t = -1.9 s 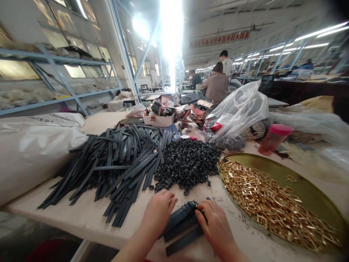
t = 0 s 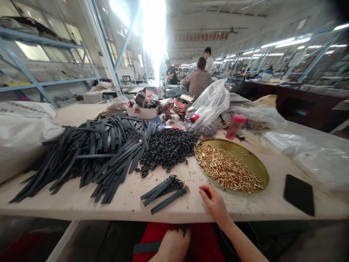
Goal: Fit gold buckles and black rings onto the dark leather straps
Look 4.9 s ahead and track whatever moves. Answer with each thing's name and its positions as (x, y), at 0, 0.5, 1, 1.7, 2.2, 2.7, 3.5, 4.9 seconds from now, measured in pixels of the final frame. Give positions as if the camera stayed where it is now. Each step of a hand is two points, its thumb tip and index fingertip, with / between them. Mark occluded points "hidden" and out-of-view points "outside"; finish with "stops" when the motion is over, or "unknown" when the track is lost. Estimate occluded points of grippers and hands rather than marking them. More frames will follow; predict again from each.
dark leather strap: (153, 247) (134, 260) (152, 237) (176, 206) (179, 207) (183, 210) (181, 197) (176, 177)
small black ring: hidden hidden (200, 189) (188, 196) (189, 196) (195, 193) (192, 191) hidden
left hand: (181, 239)/(186, 233) (174, 260)/outside (157, 179)/(155, 178) (175, 192)/(188, 206) (179, 196)/(191, 209) (187, 211)/(188, 205) (184, 199)/(187, 199) (178, 178)/(179, 186)
right hand: (201, 191)/(200, 190) (202, 192)/(200, 189) (200, 191)/(200, 192) (187, 194)/(184, 193) (190, 192)/(187, 191) (194, 189)/(195, 195) (193, 187)/(191, 186) (198, 165)/(197, 169)

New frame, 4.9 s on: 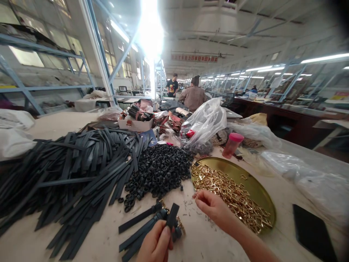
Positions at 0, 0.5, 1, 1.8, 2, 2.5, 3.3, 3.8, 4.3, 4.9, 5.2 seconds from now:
dark leather strap: (170, 222) (169, 248) (166, 248) (171, 251) (168, 249) (176, 261) outside (178, 259) (169, 231) (171, 259) outside
gold buckle: (194, 196) outside (178, 261) (178, 247) (177, 250) (174, 261) outside (174, 259) (180, 229) (177, 248) (175, 261)
small black ring: (182, 188) (182, 188) (182, 188) (182, 188) (182, 188) (182, 188) (182, 188) (182, 188) (182, 189) (181, 240) (184, 254)
left hand: (173, 225)/(174, 235) (174, 258)/outside (171, 255)/(171, 261) (179, 254)/(179, 255) (176, 251)/(176, 257) outside outside outside (171, 227)/(171, 238) (176, 261)/(180, 258) outside/(175, 252)
right hand: (198, 200)/(196, 206) outside outside/(172, 248) (182, 244)/(178, 234) (178, 253)/(177, 246) (179, 260)/(176, 253) (180, 261)/outside (180, 259)/outside (181, 191)/(183, 194) (180, 251)/(179, 247) (193, 247)/(182, 260)

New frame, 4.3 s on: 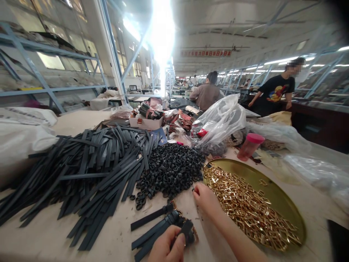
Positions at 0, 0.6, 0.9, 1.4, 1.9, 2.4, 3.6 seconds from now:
dark leather strap: (182, 235) outside outside outside outside outside (157, 256)
gold buckle: (194, 234) (192, 253) outside outside outside hidden hidden
small black ring: (193, 190) (199, 260) outside outside outside outside hidden
left hand: (184, 231)/(184, 242) outside outside/(190, 260) outside outside outside (151, 206)/(154, 204)
right hand: (193, 193)/(195, 196) (197, 260)/(194, 254) (212, 259)/outside outside outside outside (174, 231)/(174, 219)

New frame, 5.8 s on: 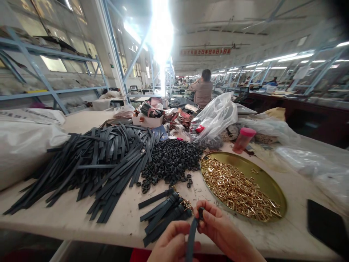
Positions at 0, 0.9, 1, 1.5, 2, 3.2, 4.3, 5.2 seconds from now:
dark leather strap: (191, 237) (190, 224) (190, 226) (191, 246) (198, 239) (190, 212) (188, 233) (193, 230)
gold buckle: hidden hidden hidden hidden hidden hidden (199, 244) (189, 230)
left hand: (188, 229)/(194, 233) (189, 224)/(190, 228) (190, 227)/(189, 233) (196, 236)/(190, 241) (195, 240)/(191, 245) (192, 208)/(196, 219) (200, 239)/(196, 242) (198, 234)/(193, 244)
right hand: (201, 214)/(198, 210) (198, 211)/(189, 214) (196, 214)/(188, 218) (196, 217)/(187, 225) (204, 224)/(190, 222) (222, 182)/(219, 182) (197, 252)/(196, 249) (197, 223)/(195, 235)

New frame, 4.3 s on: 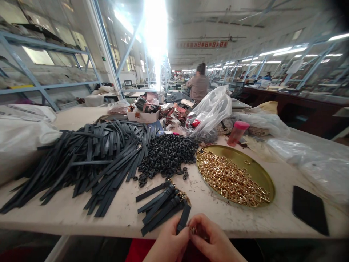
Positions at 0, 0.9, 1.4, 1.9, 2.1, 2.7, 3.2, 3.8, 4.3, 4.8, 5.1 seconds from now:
dark leather strap: (183, 221) (187, 218) (190, 222) (189, 229) (189, 213) (176, 193) (181, 215) (177, 225) (181, 227) (185, 232) (184, 230)
gold buckle: (193, 230) (183, 218) (188, 224) (185, 232) (185, 220) (183, 193) (183, 203) (183, 218) (196, 211) (196, 226) (195, 223)
small black ring: hidden hidden hidden hidden hidden (184, 186) (187, 207) (189, 223) (187, 222) hidden hidden
right hand: (191, 237)/(190, 235) (192, 212)/(189, 223) (195, 213)/(193, 222) (187, 229)/(193, 228) (189, 209)/(188, 215) (185, 181)/(186, 188) (186, 207)/(185, 208) (188, 219)/(184, 223) (188, 214)/(193, 215) (187, 225)/(190, 229) (187, 222)/(186, 230)

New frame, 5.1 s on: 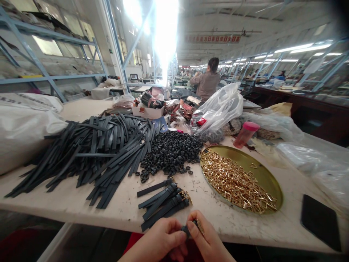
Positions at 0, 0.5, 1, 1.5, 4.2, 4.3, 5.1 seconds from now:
dark leather strap: (185, 231) (176, 221) (154, 203) (159, 211) (164, 213) stops
dark leather strap: hidden hidden hidden hidden (195, 226) (196, 229) (201, 238)
gold buckle: (197, 225) (188, 221) hidden hidden (189, 197) stops
left hand: (187, 238)/(188, 237) (176, 224)/(177, 235) (138, 170)/(138, 171) (134, 169)/(132, 167) (196, 244)/(203, 226) (198, 245)/(203, 225) (200, 228)/(208, 224)
right hand: (190, 223)/(187, 231) (178, 215)/(178, 220) (161, 183)/(162, 185) (164, 186)/(162, 180) unknown

